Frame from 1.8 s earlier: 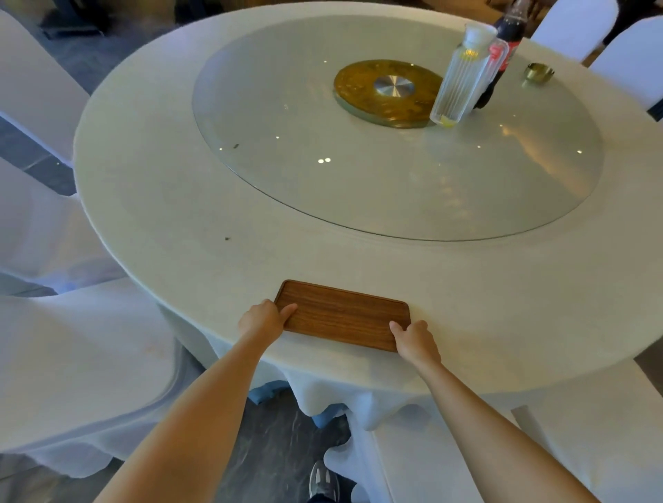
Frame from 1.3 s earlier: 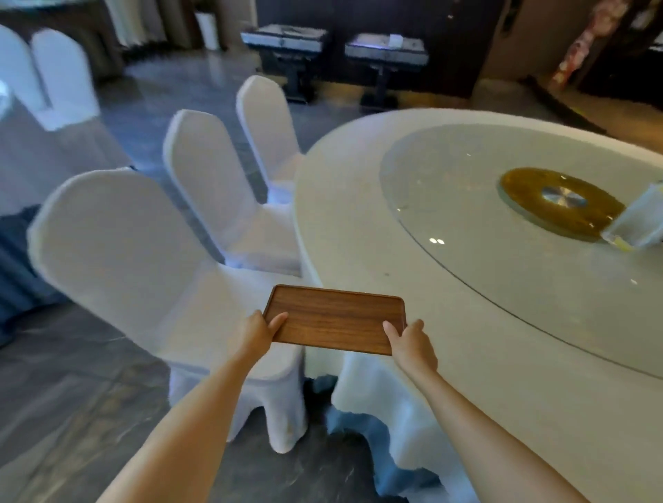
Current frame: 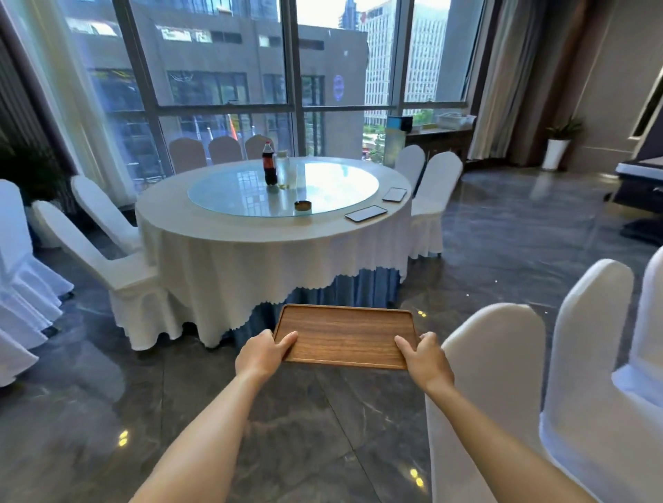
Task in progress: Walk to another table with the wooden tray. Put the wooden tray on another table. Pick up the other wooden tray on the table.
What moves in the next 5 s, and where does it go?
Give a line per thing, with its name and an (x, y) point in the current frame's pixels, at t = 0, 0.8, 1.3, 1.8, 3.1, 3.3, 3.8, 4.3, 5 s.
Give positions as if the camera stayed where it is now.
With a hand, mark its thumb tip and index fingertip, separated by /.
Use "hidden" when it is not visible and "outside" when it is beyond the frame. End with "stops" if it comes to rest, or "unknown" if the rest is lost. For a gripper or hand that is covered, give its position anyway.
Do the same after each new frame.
dark wooden tray: (346, 336) (342, 233) (366, 221) (380, 206) (366, 211) stops
left hand: (294, 329)/(274, 351) (315, 231)/(305, 241) (345, 220)/(338, 229) (358, 209)/(358, 215) (349, 217)/(350, 227) (350, 217)/(352, 224) (354, 200)/(352, 208) (381, 195)/(379, 202) (386, 201)/(388, 208)
right hand: (399, 333)/(418, 339) (370, 233)/(385, 239) (388, 220)/(399, 225) (399, 203)/(405, 206) (381, 206)/(385, 207) (381, 206)/(384, 207) (381, 193)/(382, 196) (400, 182)/(400, 185) (401, 186)/(404, 192)

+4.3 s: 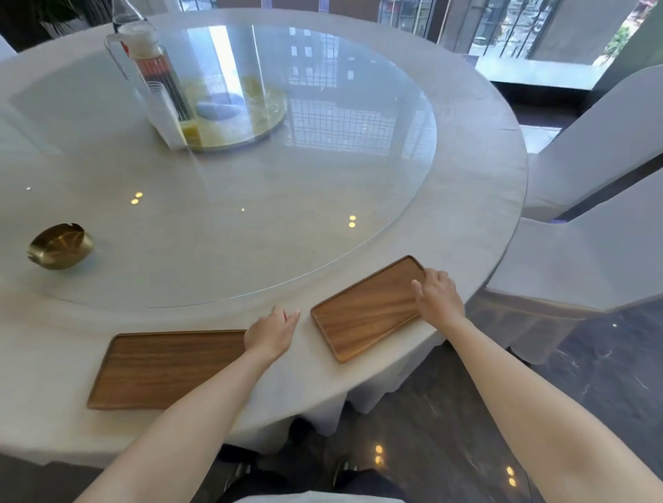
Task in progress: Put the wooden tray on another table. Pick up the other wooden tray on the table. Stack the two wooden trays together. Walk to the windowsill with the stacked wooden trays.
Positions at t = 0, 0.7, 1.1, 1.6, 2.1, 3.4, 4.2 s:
wooden tray with diagonal grain: (373, 308) (371, 309) (344, 290) (223, 309) (194, 355) (197, 362) (318, 347)
left hand: (296, 308)/(282, 322) (325, 317)/(319, 342) (281, 291)/(273, 312) (132, 303)/(136, 325) (105, 340)/(105, 352) (134, 348)/(120, 364) (274, 310)/(259, 314)
right hand: (416, 279)/(425, 273) (432, 276)/(438, 290) (415, 267)/(418, 290) (286, 293)/(293, 317) (245, 353)/(250, 379) (241, 351)/(255, 366) (374, 378)/(377, 398)

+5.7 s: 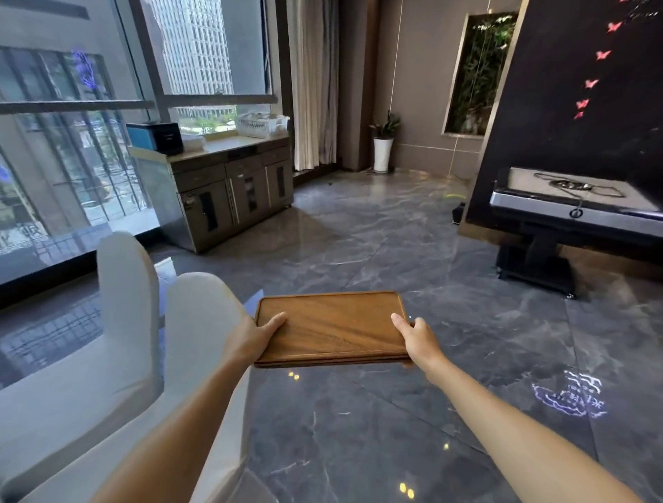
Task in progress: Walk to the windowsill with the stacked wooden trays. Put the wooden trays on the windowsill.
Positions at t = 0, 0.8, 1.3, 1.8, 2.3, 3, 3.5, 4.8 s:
wooden tray with diagonal grain: (331, 327) (339, 207) (310, 168) (300, 152) (284, 143) (258, 135) (240, 131) (214, 140)
left hand: (284, 311)/(268, 330) (316, 200)/(306, 217) (292, 164)/(284, 176) (286, 149)/(280, 158) (273, 140)/(267, 148) (249, 132)/(245, 139) (233, 128)/(229, 136) (204, 139)/(201, 145)
right hand: (394, 311)/(400, 327) (366, 196)/(369, 206) (330, 161)/(334, 165) (315, 146)/(318, 151) (297, 138)/(299, 143) (268, 130)/(270, 134) (248, 128)/(251, 130) (222, 135)/(224, 140)

